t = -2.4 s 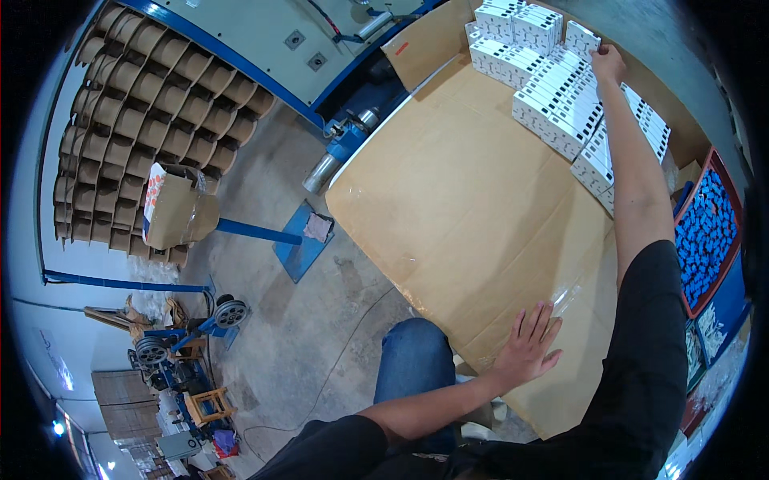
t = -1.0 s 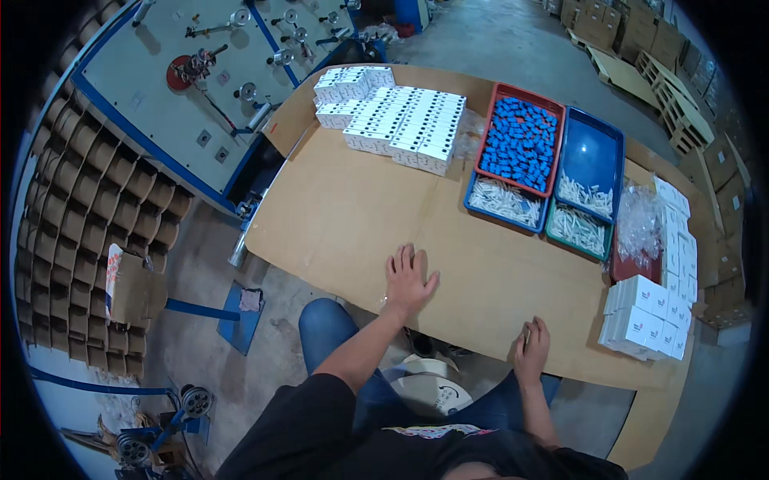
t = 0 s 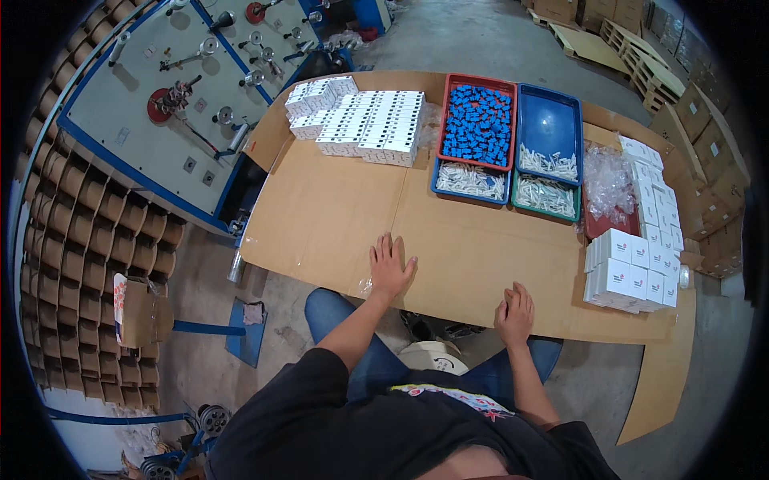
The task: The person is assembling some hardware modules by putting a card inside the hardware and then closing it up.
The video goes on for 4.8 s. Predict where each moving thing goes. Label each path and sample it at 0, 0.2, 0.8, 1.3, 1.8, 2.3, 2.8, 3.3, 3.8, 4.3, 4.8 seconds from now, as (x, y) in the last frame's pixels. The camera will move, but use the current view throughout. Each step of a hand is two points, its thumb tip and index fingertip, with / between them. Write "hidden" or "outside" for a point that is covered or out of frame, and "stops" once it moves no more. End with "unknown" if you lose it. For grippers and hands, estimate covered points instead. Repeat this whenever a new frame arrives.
white module base with exposed internals: hidden hidden hidden hidden hidden hidden hidden hidden (640, 254) (527, 329) (469, 334)
white square module cover: hidden hidden hidden hidden hidden hidden hidden hidden (644, 252) (528, 323) (474, 333)
left hand: (414, 259)/(397, 238) (415, 260)/(398, 238) (414, 259)/(398, 237) (417, 274)/(410, 257) (454, 357)/(464, 341) (446, 344)/(449, 336) (425, 363)/(433, 366) (384, 342)/(387, 333) (390, 342)/(389, 332) (473, 313)/(490, 312) (469, 312)/(491, 315)
right hand: (506, 303)/(510, 292) (506, 303)/(511, 292) (505, 302)/(509, 291) (501, 303)/(507, 292) (503, 301)/(508, 292) (559, 297)/(560, 294) (664, 254)/(667, 258) (648, 248)/(660, 256) (638, 263)/(652, 268) (536, 339)/(556, 326) (467, 357)/(484, 321)

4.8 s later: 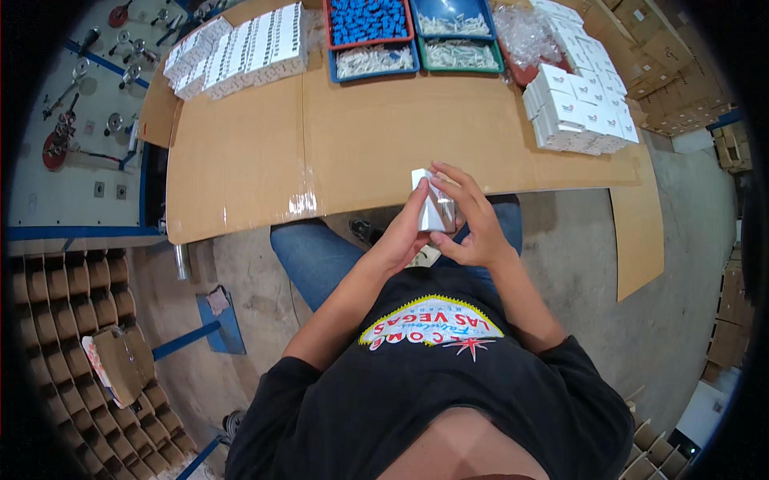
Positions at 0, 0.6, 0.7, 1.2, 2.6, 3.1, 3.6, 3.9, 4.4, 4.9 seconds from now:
white module base with exposed internals: (427, 202) (422, 205) (424, 207) (419, 202) (414, 201) (402, 198) (407, 189) stops
white square module cover: (433, 199) (429, 205) (430, 206) (424, 200) (421, 198) (409, 197) (414, 187) stops
left hand: (416, 177)/(444, 177) (417, 185)/(440, 186) (416, 185)/(440, 186) (412, 185)/(430, 183) (406, 187)/(424, 186) (402, 187)/(394, 163) (410, 191)/(400, 165) (407, 193)/(403, 163) (401, 192)/(401, 168) (407, 197)/(402, 167)
right hand: (436, 229)/(438, 177) (423, 236)/(425, 178) (424, 236)/(425, 178) (429, 230)/(423, 175) (433, 217)/(421, 180) (404, 228)/(416, 171) (408, 214)/(419, 170) (405, 212)/(420, 166) (406, 213)/(415, 173) (414, 209)/(416, 171)

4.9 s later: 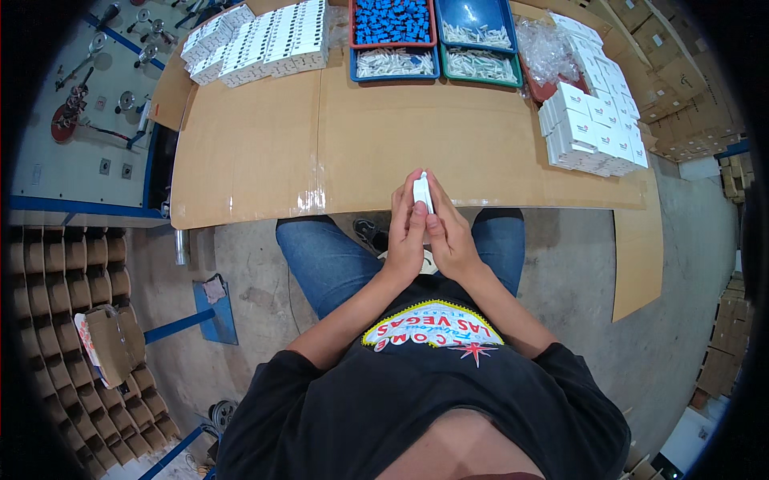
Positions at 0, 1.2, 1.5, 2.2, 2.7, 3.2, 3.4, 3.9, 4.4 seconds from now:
white module base with exposed internals: (419, 193) (431, 203) (431, 200) (413, 197) (414, 185) (412, 189) (414, 190) (401, 198) (398, 203)
left hand: (421, 203)/(418, 173) (426, 195)/(447, 202) (421, 195)/(442, 201) (416, 194)/(408, 174) (420, 192)/(399, 161) (417, 199)/(403, 165) (418, 200)/(404, 166) (381, 177)/(404, 166) (395, 189)/(420, 190)
right hand: (427, 216)/(432, 178) (427, 222)/(437, 177) (428, 224)/(436, 174) (422, 222)/(423, 180) (425, 210)/(425, 174) (430, 211)/(426, 177) (431, 213)/(427, 180) (419, 226)/(420, 176) (412, 232)/(418, 183)

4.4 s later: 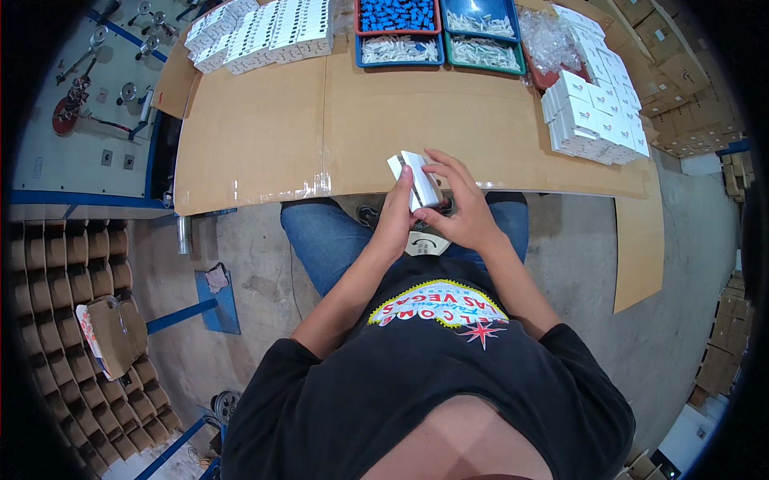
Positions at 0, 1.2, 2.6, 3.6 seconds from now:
white module base with exposed internals: (405, 182) (422, 188) (411, 185) (402, 167)
white square module cover: (422, 179) (433, 186) (420, 186) (460, 160)
left hand: (402, 168)/(426, 170) (424, 177)/(435, 177) (416, 183)/(421, 176) (417, 177)/(380, 148)
right hand: (420, 210)/(425, 162) (444, 187)/(435, 157) (426, 215)/(422, 181) (479, 143)/(474, 143)

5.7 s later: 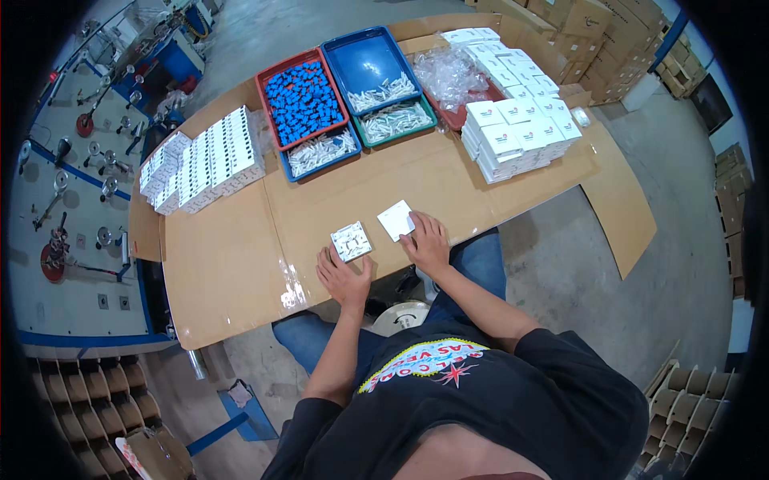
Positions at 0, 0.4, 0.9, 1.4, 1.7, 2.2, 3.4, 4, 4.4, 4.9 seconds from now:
small clear plastic bag: hidden hidden hidden hidden (485, 58) (468, 59) (386, 252) (383, 246) (389, 253) (383, 253)
left hand: (365, 256)/(331, 244) (367, 262)/(332, 247) (365, 272)/(331, 255) (365, 276)/(333, 263) (365, 274)/(335, 261) (369, 275)/(333, 259) (379, 249)/(378, 247) stops
right hand: (404, 235)/(413, 213) (432, 187)/(432, 179) (482, 63)/(485, 59) (475, 54)/(486, 52) (479, 50)/(491, 52) (474, 56)/(474, 53) (396, 253)/(395, 247) (396, 245)/(390, 242) (397, 244)/(395, 242) (388, 251)/(383, 243)

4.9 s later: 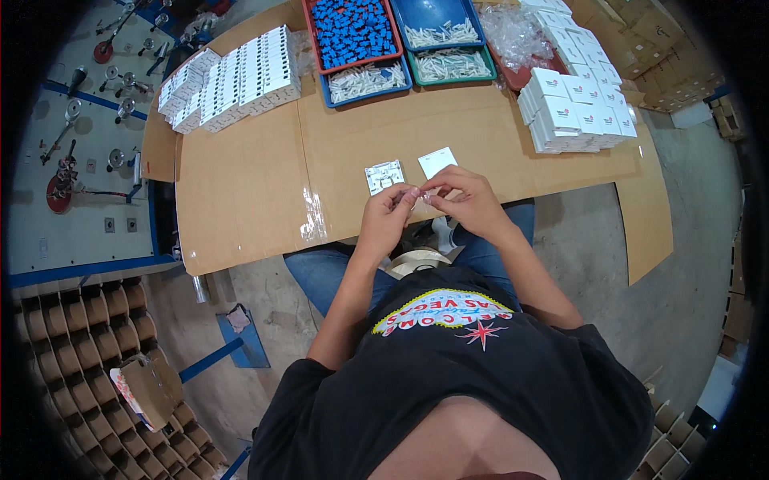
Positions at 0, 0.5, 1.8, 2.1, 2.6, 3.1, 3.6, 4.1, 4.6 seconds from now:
small clear plastic bag: (422, 200) (414, 206) (403, 199) (403, 202) (403, 197) (403, 200) (397, 203) (375, 192) (357, 183)
left hand: (415, 192)/(420, 195) (406, 198)/(414, 203) (417, 211)/(407, 182) (417, 207)/(407, 181) (412, 206)/(406, 183) (414, 207)/(407, 183) (413, 207)/(403, 187) (386, 190)/(375, 180) (366, 181)/(353, 174)
right hand: (429, 200)/(425, 190) (424, 201)/(421, 200) (418, 197)/(419, 194) (419, 199)/(414, 195) (417, 199)/(417, 201) (417, 203)/(420, 202) (416, 199)/(413, 197) (436, 167)/(433, 169) (460, 100)/(459, 97)

